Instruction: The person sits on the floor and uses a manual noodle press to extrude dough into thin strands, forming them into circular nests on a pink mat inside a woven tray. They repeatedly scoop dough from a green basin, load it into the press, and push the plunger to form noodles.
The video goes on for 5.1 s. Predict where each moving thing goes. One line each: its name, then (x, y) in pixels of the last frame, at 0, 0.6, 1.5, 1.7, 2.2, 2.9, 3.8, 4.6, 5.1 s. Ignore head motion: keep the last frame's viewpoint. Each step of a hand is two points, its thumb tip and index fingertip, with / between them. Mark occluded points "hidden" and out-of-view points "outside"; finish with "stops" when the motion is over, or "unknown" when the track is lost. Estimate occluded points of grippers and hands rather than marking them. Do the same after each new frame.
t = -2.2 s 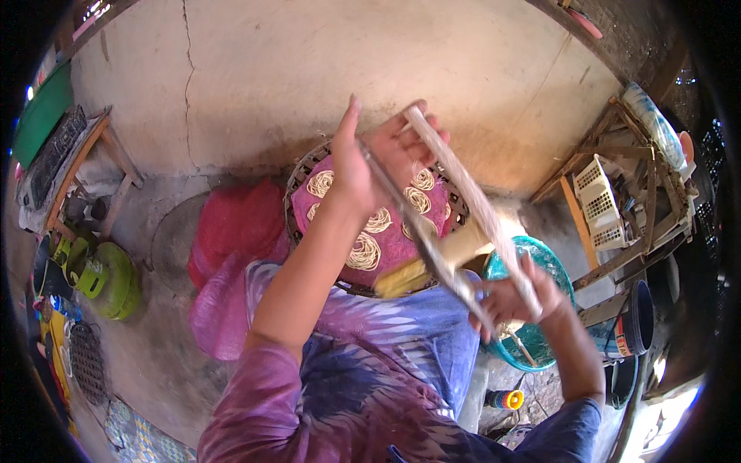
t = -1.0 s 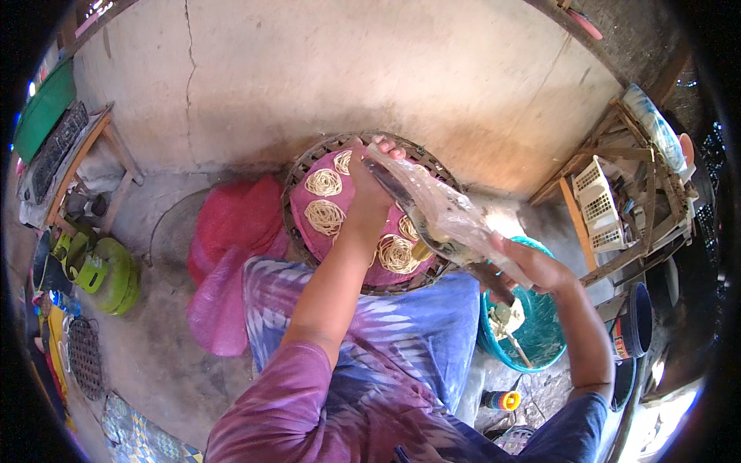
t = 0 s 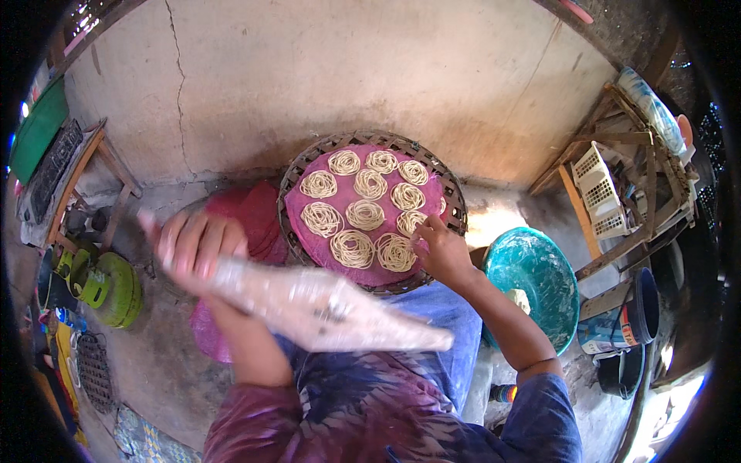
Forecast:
noodle press brass barrel with dark crossbar: (232, 278) (315, 355) (317, 345) stops
wooden press plunger with handles: (326, 309) (325, 326) (325, 319) stops
left hand: (144, 218)/(164, 261) (224, 293)/(252, 292) (282, 243)/(278, 237) (282, 226)/(278, 222) (285, 228)/(284, 220) (279, 199)/(286, 195) (287, 190)/(299, 188) (302, 198)/(296, 191) (291, 214)/(287, 208)
right hand: (421, 248)/(416, 239) (417, 252)/(404, 247) (445, 213)/(434, 203) (462, 199)/(458, 190) (453, 200)/(453, 199) (448, 192)/(449, 197) stops

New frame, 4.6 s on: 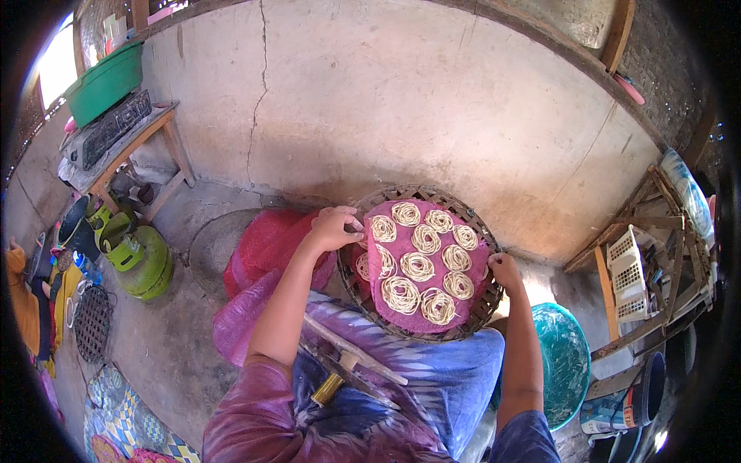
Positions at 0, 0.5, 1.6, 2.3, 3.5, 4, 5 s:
pink mesh mat: (421, 265) (418, 265) outside outside stops
small yellow plastic cup: hidden hidden (511, 456) (511, 456) (511, 456) (513, 456) outside
small red plastic cup: hidden hidden hidden hidden hidden (517, 457) outside
small orange plastic cup: hidden hidden hidden hidden hidden (506, 455) outside
small pink plastic cup: hidden hidden hidden hidden hidden (503, 454) outside
left hand: (359, 237)/(354, 229) (345, 249)/(343, 242) outside outside/(447, 458) stops

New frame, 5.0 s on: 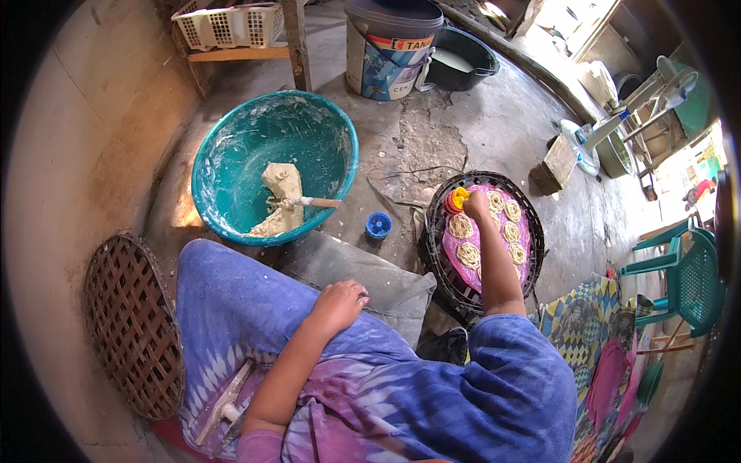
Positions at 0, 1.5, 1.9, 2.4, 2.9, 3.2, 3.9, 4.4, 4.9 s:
noodle press brass barrel with dark crossbar: (234, 428) (234, 428) (234, 428) (234, 428) (234, 428) (234, 428) (239, 434) (244, 422) (249, 426)
pink mesh mat: hidden hidden hidden hidden outside (250, 450) (239, 450) (87, 365) (133, 344)
small yellow plastic cup: (460, 199) (504, 295) (505, 282) (376, 197) (376, 229) stops
small orange plastic cup: (454, 203) (511, 190) (511, 190) (511, 190) hidden hidden hidden hidden hidden
small pink plastic cup: (456, 201) (501, 301) (500, 297) hidden hidden hidden hidden hidden hidden
left hand: (366, 300)/(362, 295) (344, 322)/(342, 317) (344, 321)/(342, 318) (341, 346)/(340, 331) (181, 451)/(174, 449) (230, 441)/(224, 446) (235, 449)/(234, 448) (112, 351)/(119, 346) (181, 432)/(171, 437)
right hand: (467, 200)/(469, 201) (510, 296)/(512, 294) (508, 282)/(509, 277) (394, 190)/(394, 187) (385, 169)/(385, 163) (323, 131)/(316, 119) (268, 371)/(242, 356) (260, 375)/(242, 364) (257, 384)/(246, 368)

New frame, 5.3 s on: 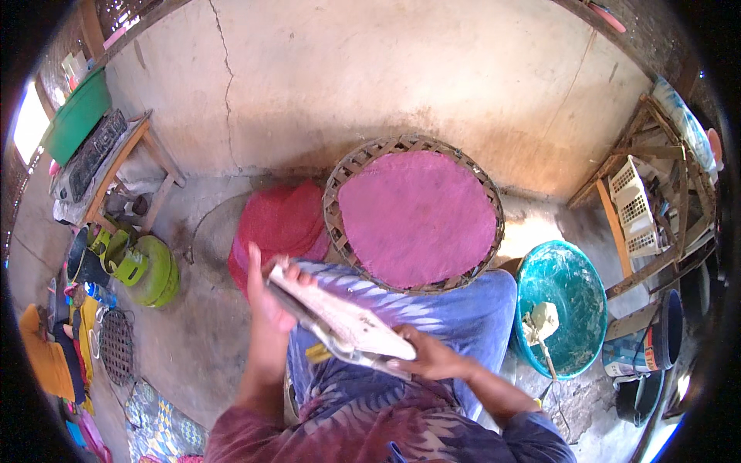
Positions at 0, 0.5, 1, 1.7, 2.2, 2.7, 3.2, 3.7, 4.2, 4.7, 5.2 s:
noodle press brass barrel with dark crossbar: (336, 347) (414, 244) (421, 237) (441, 242) (447, 242) (505, 252) (525, 272) (521, 273) (421, 225) (367, 216) (380, 225)
wooden press plunger with handles: (345, 319) (437, 211) (433, 205) (462, 218) (467, 222) (533, 247) (541, 275) (538, 275) (444, 197) (382, 191) (393, 199)
left hand: (248, 246)/(280, 263) (337, 145)/(368, 148) (337, 140)/(355, 147) (387, 166)/(417, 180) (418, 220)/(422, 231) (404, 252)/(409, 232) (383, 260)/(399, 259) (383, 257)/(395, 248) (338, 98)/(385, 119) (288, 137)/(306, 150) (301, 139)/(321, 155)
right hand: (393, 366)/(393, 340) (479, 218)/(461, 264) (469, 217)/(475, 266) (502, 237)/(485, 275) (502, 249)/(484, 274) (544, 289)/(494, 288) (535, 307)/(495, 300) (534, 306)/(492, 300) (490, 220)/(453, 252) (418, 192)/(423, 219) (430, 205)/(438, 226)

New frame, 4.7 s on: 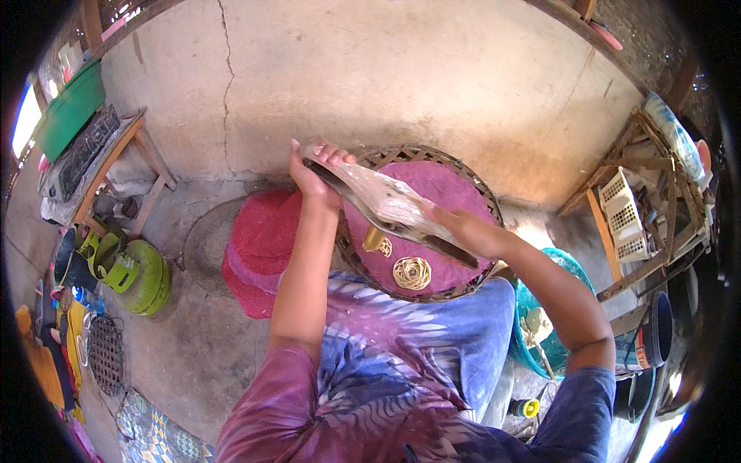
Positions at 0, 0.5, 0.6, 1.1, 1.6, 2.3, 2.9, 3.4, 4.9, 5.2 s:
noodle press brass barrel with dark crossbar: (382, 226) (396, 235) (406, 233) (413, 234) (427, 216) (418, 213) (432, 223) (443, 219) (457, 258) (360, 367)
wooden press plunger with handles: (391, 200) (403, 209) (413, 211) (429, 217) (450, 204) (425, 190) (439, 201) (452, 199) (473, 233) (372, 340)
left hand: (296, 142)/(316, 157) (310, 145)/(331, 162) (322, 145)/(346, 161) (381, 205)/(382, 207) (396, 234)/(388, 207) (335, 139)/(357, 148) (345, 141)/(366, 153) (420, 182)/(422, 198) (322, 354)/(298, 327) (404, 348)/(413, 326)
right hand: (431, 202)/(430, 228) (442, 215)/(444, 236) (449, 220)/(449, 242) (466, 237)/(451, 261) (480, 234)/(461, 245) (460, 198)/(464, 227) (474, 207)/(480, 241) (489, 212)/(481, 238) (516, 269)/(491, 289) (438, 342)/(436, 333)

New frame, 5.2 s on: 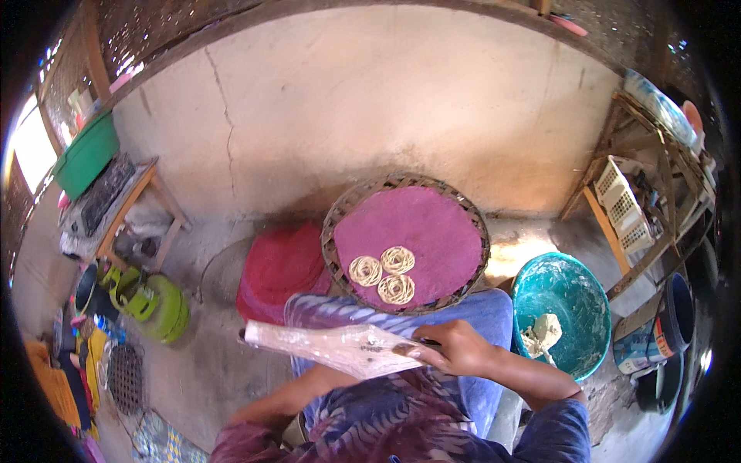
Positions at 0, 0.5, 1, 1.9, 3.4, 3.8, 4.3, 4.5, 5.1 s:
noodle press brass barrel with dark crossbar: (347, 375) (415, 319) (346, 288) (413, 285) (309, 257) (306, 261) (327, 261) (401, 261) (377, 239)
wooden press plunger with handles: (357, 350) (444, 334) (547, 283) (426, 355) (276, 229) (279, 233) (291, 238) (313, 243) (275, 275)
wooden-handled dough spatula: (544, 353) hidden hidden (559, 340) (563, 318) (550, 336) (549, 335) (566, 306) (445, 270)
scoop of pale dough: hidden hidden hidden hidden (549, 324) (546, 327) (538, 327) (536, 293) (388, 236)
left hand: (389, 358)/(397, 337) (429, 367)/(443, 356) (379, 305)/(384, 287) (404, 293)/(413, 293) (313, 248)/(304, 222) (316, 262)/(305, 227) (339, 270)/(327, 244) (404, 266)/(396, 248) (390, 255)/(386, 230)
right hand: (416, 348)/(420, 343) (394, 404)/(366, 367) (622, 227)/(617, 225) (575, 361)/(568, 350) (586, 326)/(584, 323) (558, 344)/(560, 344) (569, 344)/(566, 339) (596, 318)/(589, 308) (499, 292)/(472, 262)

